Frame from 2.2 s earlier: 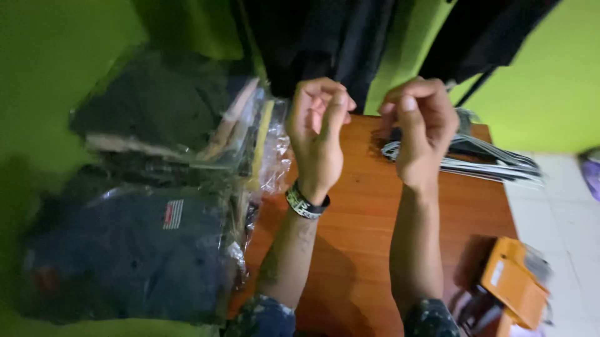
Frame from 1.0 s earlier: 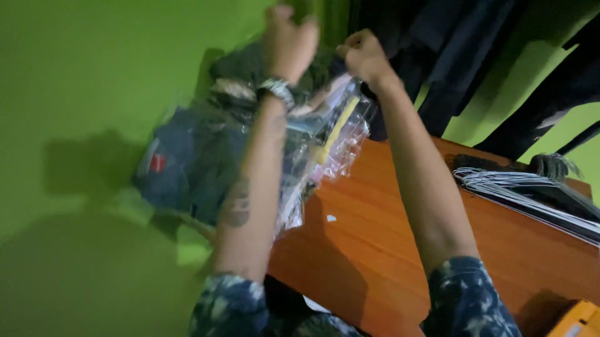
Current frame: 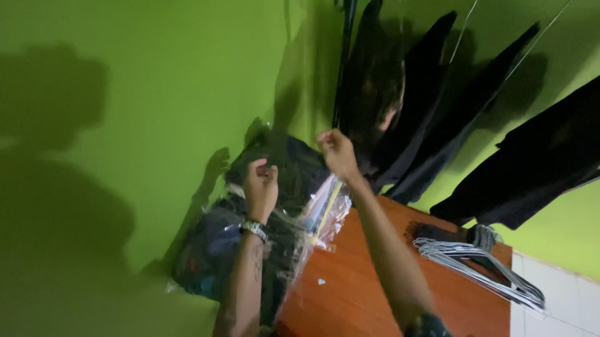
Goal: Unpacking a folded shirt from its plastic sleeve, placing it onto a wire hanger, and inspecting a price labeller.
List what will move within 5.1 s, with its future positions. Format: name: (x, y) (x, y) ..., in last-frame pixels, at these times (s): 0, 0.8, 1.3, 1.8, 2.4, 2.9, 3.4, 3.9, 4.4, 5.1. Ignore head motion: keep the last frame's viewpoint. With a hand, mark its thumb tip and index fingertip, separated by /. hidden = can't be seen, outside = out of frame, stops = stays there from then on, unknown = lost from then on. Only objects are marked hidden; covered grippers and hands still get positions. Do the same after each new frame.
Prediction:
folded dark navy shirt: (286, 167) (267, 173) (268, 175) (286, 177) (361, 223) (378, 249) (366, 270) (369, 285) (373, 280) (371, 279)
clear plastic shirt sleeve: (288, 168) (270, 175) (271, 178) (289, 183) (362, 228) (378, 256) (365, 280) (368, 295) (372, 289) (369, 287)
left hand: (275, 168)/(265, 162) (262, 183)/(229, 186) (248, 187)/(216, 193) (248, 172)/(225, 160) (326, 202)/(319, 186) (352, 236)/(336, 212) (347, 253)/(334, 232) (348, 262)/(339, 243) (351, 264)/(342, 243) (347, 259)/(341, 241)
right hand: (320, 140)/(320, 138) (291, 145)/(298, 137) (295, 153)/(304, 146) (314, 158)/(321, 146) (396, 214)/(396, 193) (409, 253)/(412, 238) (392, 267)/(396, 260) (398, 290)/(410, 278) (399, 298)/(405, 283) (396, 304)/(408, 290)

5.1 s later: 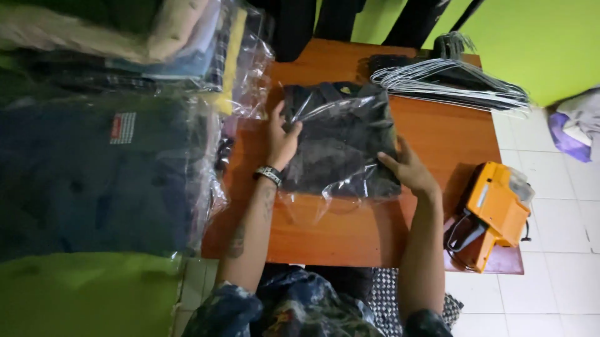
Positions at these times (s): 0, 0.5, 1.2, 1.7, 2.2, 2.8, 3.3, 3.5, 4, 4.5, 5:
folded dark navy shirt: (339, 140) (334, 135) (333, 133) (338, 131) (347, 135) (349, 133) (351, 134) (351, 135) (352, 139) (350, 145) (352, 151)
clear plastic shirt sleeve: (339, 152) (334, 147) (335, 147) (342, 147) (348, 150) (351, 150) (352, 152) (352, 152) (353, 156) (351, 162) (353, 167)
left hand: (300, 124)/(285, 101) (289, 120)/(270, 104) (299, 135)/(278, 102) (313, 112)/(297, 87) (320, 102)/(304, 80) (322, 107)/(304, 84) (323, 108)/(308, 84) (323, 109)/(307, 85) (321, 111)/(305, 86) (322, 119)/(307, 94) (323, 124)/(308, 100)
right hand: (380, 157)/(389, 137) (391, 175)/(403, 126) (390, 176)/(393, 139) (413, 170)/(427, 147) (410, 164)/(415, 156) (415, 157)/(415, 157) (417, 169)/(411, 168) (413, 170)/(409, 168) (425, 176)/(417, 172) (421, 181)/(416, 177) (417, 180)/(416, 176)

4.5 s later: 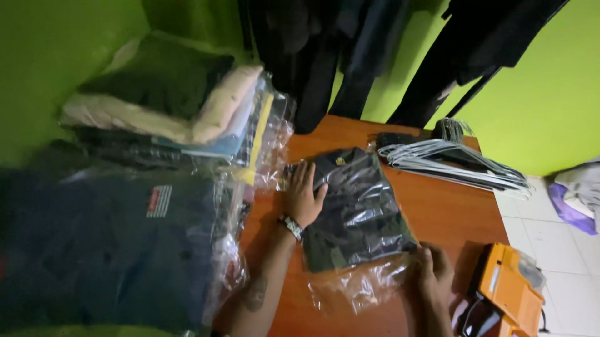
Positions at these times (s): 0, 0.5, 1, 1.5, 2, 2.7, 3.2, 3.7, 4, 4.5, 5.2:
folded dark navy shirt: (352, 211) (355, 217) (353, 214) (349, 209) (352, 210) (351, 228) (349, 228) (347, 227) (345, 226) (349, 222) (359, 226)
clear plastic shirt sleeve: (353, 228) (356, 234) (354, 229) (352, 225) (355, 226) (366, 241) (364, 241) (363, 238) (358, 237) (363, 236) (360, 226)
left hand: (325, 185)/(311, 162) (326, 190)/(311, 167) (324, 186)/(310, 164) (319, 182)/(302, 159) (316, 181)/(297, 159) (310, 178)/(298, 183) (302, 176)/(297, 186) (299, 176)/(294, 186) (295, 174)/(292, 187) (297, 175)/(294, 185) (300, 157)/(299, 168)
right hand: (425, 250)/(420, 246) (421, 249)/(420, 245) (419, 244)/(425, 237) (422, 246)/(428, 239) (431, 266)/(438, 258) (439, 289)/(426, 273) (420, 281)/(412, 262) (410, 276)/(411, 262) (405, 264)/(414, 240) (397, 244)/(413, 227) (409, 251)/(429, 231)

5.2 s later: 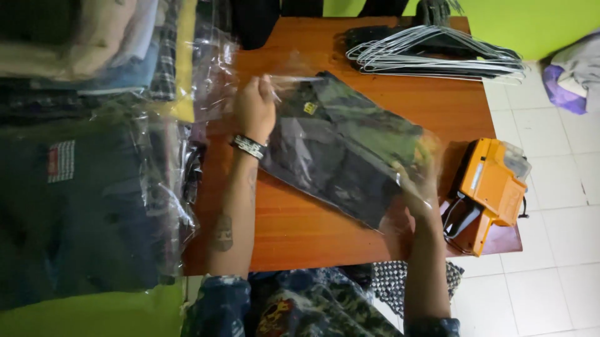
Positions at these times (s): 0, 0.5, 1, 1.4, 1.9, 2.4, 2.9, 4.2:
folded dark navy shirt: (342, 148) (351, 154) (353, 159) (359, 155) stops
clear plastic shirt sleeve: (342, 148) (309, 134) (287, 126) (286, 118) (285, 112) (243, 45) (293, 88) (352, 155)
left hand: (265, 75)/(266, 89) (222, 41)/(230, 57) (193, 23)/(200, 19) (208, 26)/(204, 18) (194, 52)/(188, 20) (166, 51)/(107, 16) (241, 116)/(187, 88) (277, 110)/(281, 110)
right hand: (395, 167)/(416, 145) (410, 166)/(422, 150) (371, 164)/(389, 144) (315, 78)/(322, 54) (280, 69)/(282, 65) outside outside (347, 140)/(348, 97)

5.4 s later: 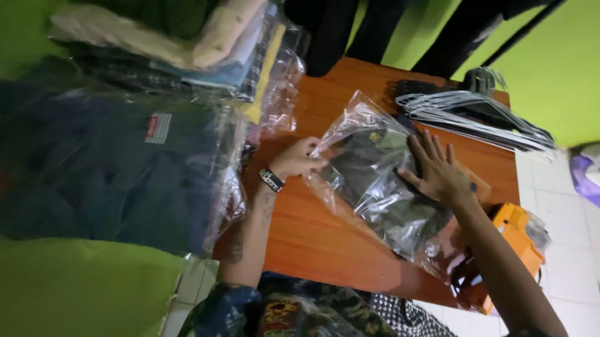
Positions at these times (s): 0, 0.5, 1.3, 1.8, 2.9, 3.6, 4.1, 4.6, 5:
clear plastic shirt sleeve: (394, 192) (397, 192) (391, 185) (393, 187) (386, 185) (395, 179) (375, 166) (389, 166) (413, 131)
left hand: (326, 162)/(325, 149) (336, 162)/(330, 134) (320, 154)/(320, 159) (312, 149)/(311, 167) (316, 145)/(302, 131) (326, 121)/(323, 126) (306, 144)/(295, 119) (329, 127)/(329, 127) (354, 100)/(353, 101)
right hand: (400, 170)/(415, 136) (379, 103)/(382, 96) (384, 83)/(390, 100) (397, 76)/(395, 85) (386, 157)/(407, 133) (437, 202)/(480, 191) (449, 211)/(468, 202) (472, 206)/(483, 189) (496, 195)/(503, 185)

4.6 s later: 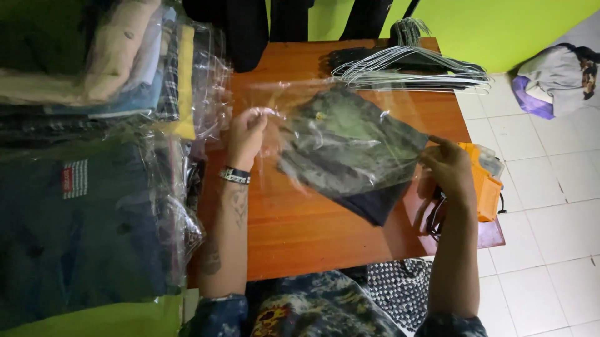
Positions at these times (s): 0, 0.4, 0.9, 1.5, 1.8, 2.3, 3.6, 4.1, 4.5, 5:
clear plastic shirt sleeve: (337, 139) (348, 99) (365, 121) (339, 141) (337, 138) (301, 120) (316, 133) (290, 84) (220, 71) (200, 61)
left hand: (266, 115)/(267, 114) (277, 82)/(275, 84) (267, 114)/(269, 118) (250, 173)/(264, 145) (263, 182)/(266, 139) (206, 242)/(182, 163) (242, 135)/(231, 110) unknown
right hand: (424, 157)/(431, 138) (442, 142)/(446, 131) (442, 130)/(452, 111) (418, 146)/(427, 124) (414, 150)/(415, 130) (387, 115)/(396, 82) (386, 137)/(385, 113) (354, 107)/(365, 72) (276, 71)/(284, 31) (300, 64)/(303, 20)

